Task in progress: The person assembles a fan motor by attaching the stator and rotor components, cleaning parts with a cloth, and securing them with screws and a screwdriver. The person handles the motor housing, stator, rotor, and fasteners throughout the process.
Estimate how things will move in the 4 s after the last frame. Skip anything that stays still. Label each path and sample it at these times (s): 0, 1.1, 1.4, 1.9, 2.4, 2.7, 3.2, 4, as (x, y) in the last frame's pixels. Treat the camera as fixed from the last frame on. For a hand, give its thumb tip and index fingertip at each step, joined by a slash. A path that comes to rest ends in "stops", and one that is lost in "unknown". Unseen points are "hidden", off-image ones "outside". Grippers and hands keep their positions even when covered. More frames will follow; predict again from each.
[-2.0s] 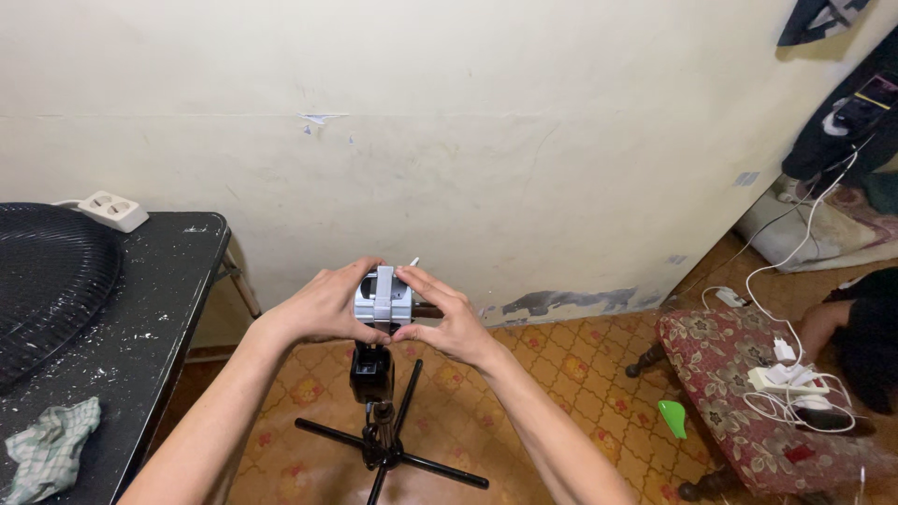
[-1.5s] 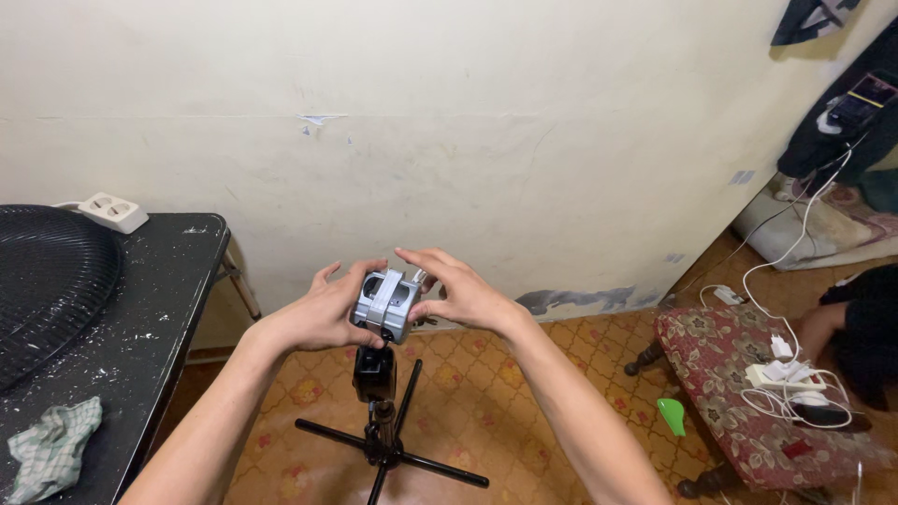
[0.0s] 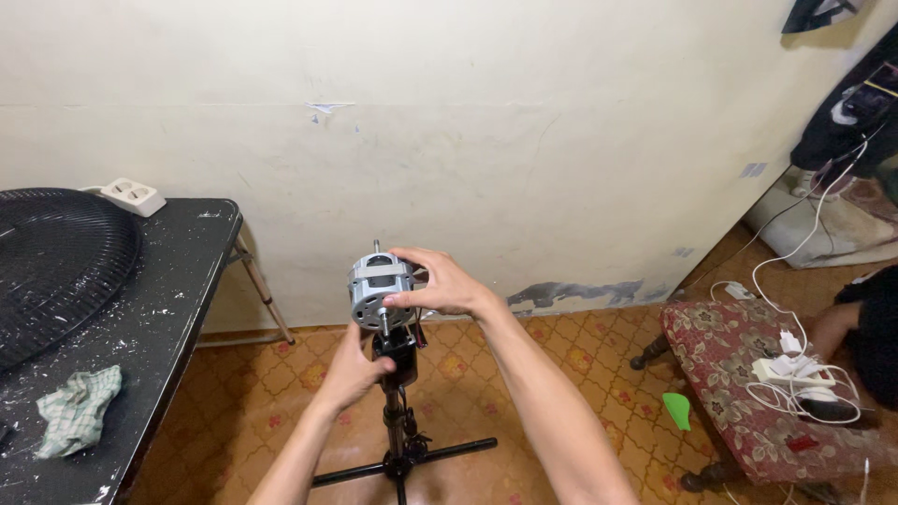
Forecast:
left hand: (394, 351)/(370, 301) (360, 273)/(362, 255) (362, 269)/(360, 253) (363, 269)/(358, 252) (364, 270)/(359, 254) (362, 270)/(359, 254) (358, 271)/(358, 256) (364, 272)/(347, 259)
right hand: (390, 306)/(389, 252) (432, 336)/(443, 334) (407, 349)/(426, 329) (419, 339)/(439, 306) (425, 345)/(427, 325) (439, 345)/(414, 326) (441, 306)/(432, 293) (383, 322)/(391, 244)

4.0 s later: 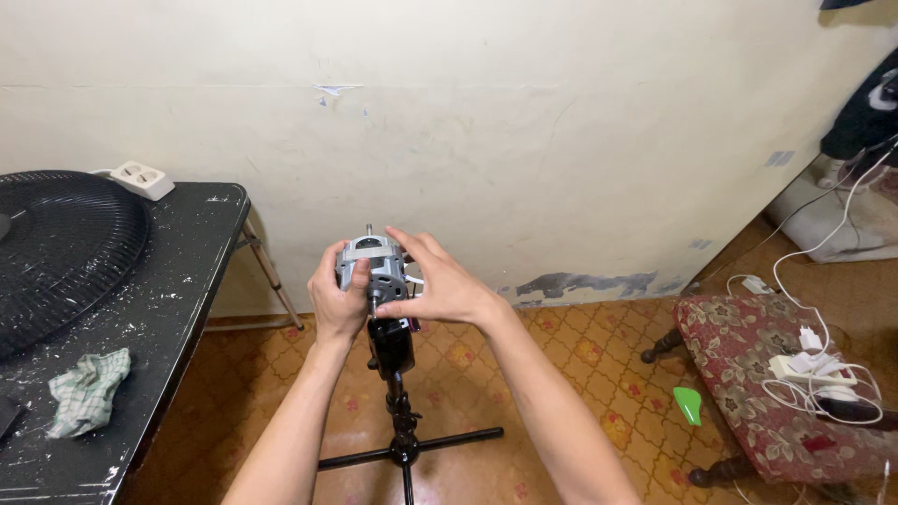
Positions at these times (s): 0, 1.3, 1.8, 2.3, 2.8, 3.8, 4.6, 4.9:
silver fan motor on black stand: (372, 271) (378, 272) (383, 286) (370, 291) (392, 237) (382, 249) (365, 245) (365, 245)
left hand: (368, 258)/(350, 245) (385, 311)/(371, 261) (394, 335)/(370, 271) (411, 360)/(387, 320) (414, 309)/(399, 264) (378, 305)/(333, 223) (228, 302)/(229, 303) (110, 377)/(103, 362)
right hand: (386, 310)/(395, 230) (409, 309)/(406, 228) (414, 320)/(432, 265) (393, 325)/(386, 256) (409, 265)/(402, 207) (397, 285)/(392, 203) (330, 289)/(325, 271) (234, 336)/(207, 323)

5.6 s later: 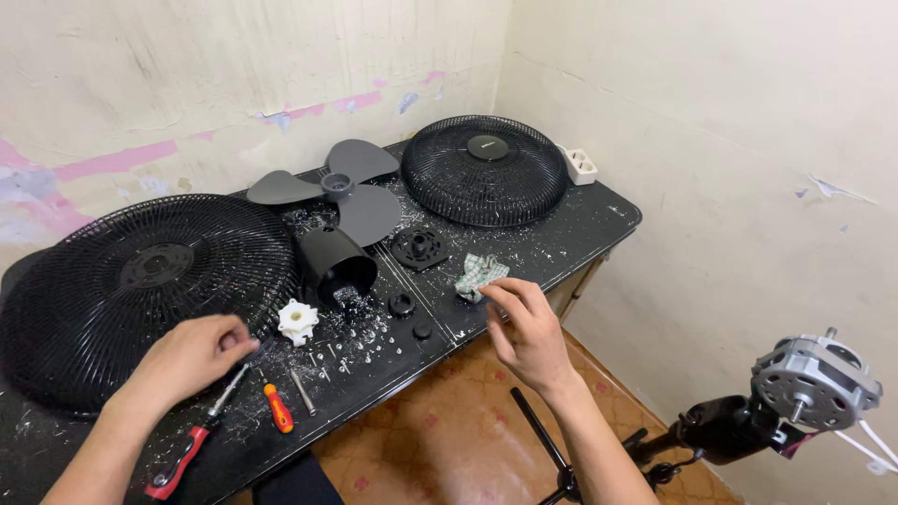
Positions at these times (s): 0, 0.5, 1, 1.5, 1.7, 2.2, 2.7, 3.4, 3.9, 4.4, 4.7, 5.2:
green checked cloth: (481, 276) (481, 276) (481, 276) (481, 276) (481, 276) (480, 275) (461, 279) (492, 287) (479, 278) stops
large red-handled screwdriver: (192, 443) (163, 445) (406, 290) (542, 284) (559, 260) (520, 269) (513, 273) stops
small orange screwdriver: (276, 404) (276, 404) (276, 404) (276, 404) (276, 404) (276, 404) (276, 404) (276, 404) (276, 404) (278, 413) (269, 414) (262, 423)
left hand: (251, 349)/(237, 345) (192, 425)/(164, 427) (407, 290)/(395, 274) (516, 269)/(522, 272) (507, 275)/(508, 267) (510, 315)/(488, 278) (503, 302)/(471, 273) (485, 289)/(486, 265) (379, 314)/(373, 308) (267, 415)/(288, 398) (250, 411)/(280, 391) (231, 425)/(272, 399)
right hand: (489, 311)/(485, 288) (515, 310)/(513, 285) (504, 314)/(504, 291) (538, 304)/(550, 283) (558, 279)/(568, 258) (525, 284)/(529, 266) (514, 287)/(523, 271) (516, 301)/(525, 279) (486, 301)/(486, 279) (467, 318)/(463, 294) (443, 338)/(436, 319) (297, 410)/(318, 395)

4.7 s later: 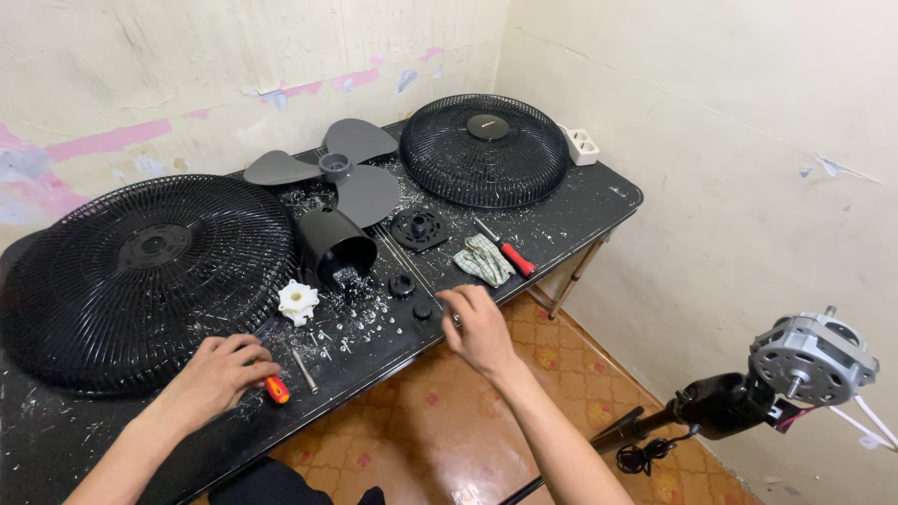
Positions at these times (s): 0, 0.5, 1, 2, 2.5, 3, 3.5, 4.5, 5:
green checked cloth: (483, 261) (483, 261) (483, 261) (488, 247) (547, 205) (558, 228) stops
small orange screwdriver: (274, 386) (265, 394) (335, 346) (463, 291) (462, 294) (459, 300) (463, 298) (466, 274) (464, 270)
metal screwdriver bit shaft: (303, 369) (304, 355) (412, 287) (454, 287) (472, 287) stops
left hand: (254, 383)/(284, 365) (235, 397)/(277, 372) (302, 352)/(336, 336) (443, 295)/(456, 287) (437, 301)/(452, 294) (429, 298)/(453, 297) (437, 293)/(457, 294) (440, 269)/(456, 267) (435, 268)/(453, 264)
right hand: (448, 313)/(442, 294) (301, 384)/(322, 369) (415, 305)/(428, 306) (488, 271)/(497, 259) (553, 228)/(555, 217) (515, 260)/(522, 246) (499, 273)/(498, 252) (475, 299)/(478, 293) (466, 303)/(482, 289)

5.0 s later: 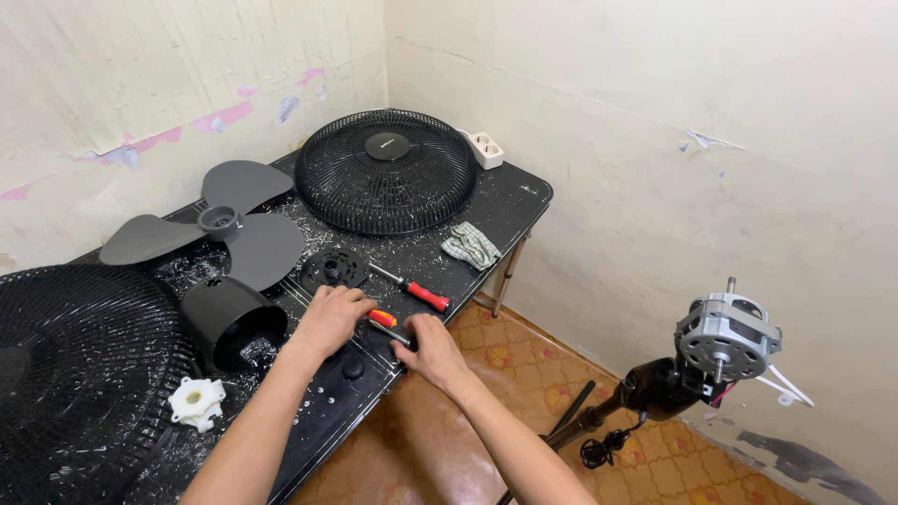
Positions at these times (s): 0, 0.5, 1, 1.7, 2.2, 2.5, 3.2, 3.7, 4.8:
left hand: (353, 316)/(372, 306) (370, 322)/(376, 302) (267, 379)/(273, 363) (217, 451)/(227, 428) (241, 422)/(246, 408) (249, 419)/(254, 402) (216, 442)/(228, 419) (216, 448)/(230, 426) (332, 361)/(341, 344)
right hand: (394, 345)/(408, 325) (407, 320)/(411, 307) (412, 321)/(419, 299) (343, 381)/(330, 364) (369, 379)/(356, 364) (378, 383)/(364, 367) (367, 397)/(352, 383) (366, 399)/(352, 388) (345, 399)/(354, 373)

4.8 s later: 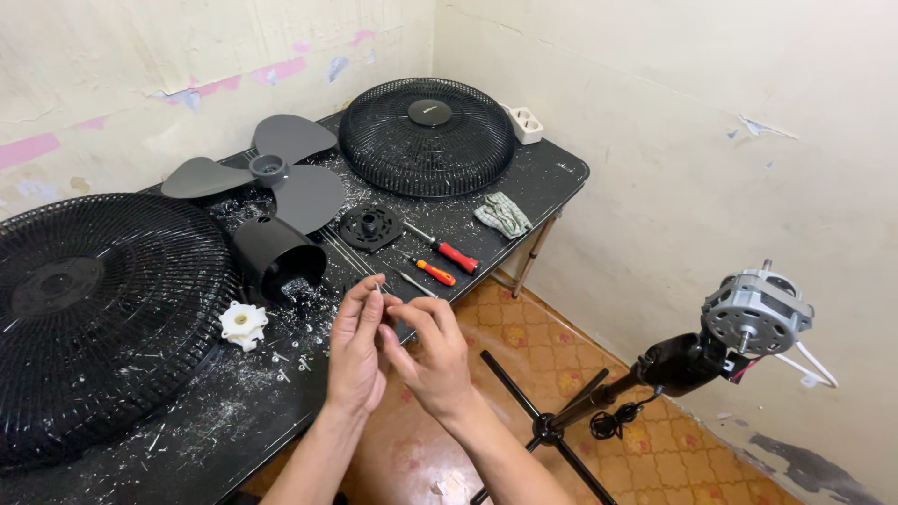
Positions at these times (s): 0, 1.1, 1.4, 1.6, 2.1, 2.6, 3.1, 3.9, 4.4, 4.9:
silver screw: (380, 290) (399, 308) (390, 313) (393, 314) (394, 315) (384, 320) (432, 320) (593, 375) (646, 391) (671, 385)
small silver nut: hidden hidden hidden hidden (280, 351) (270, 328) hidden hidden (660, 382) (688, 378)
left hand: (374, 299)/(383, 286) (263, 338)/(261, 330) (268, 363)/(265, 356) (275, 361)/(270, 355) (277, 358)/(274, 350) (265, 332)/(267, 326) (422, 286)/(426, 277) (583, 305)/(656, 315) (639, 318)/(722, 330) (639, 308)/(753, 321)
right hand: (384, 331)/(395, 308) (408, 311)/(410, 305) (399, 316)/(402, 310) (401, 317)/(404, 310) (402, 320)/(405, 313) (396, 323)/(397, 316) (442, 333)/(445, 322) (627, 361)/(635, 342) (673, 388)/(670, 370) (832, 468)/(778, 412)

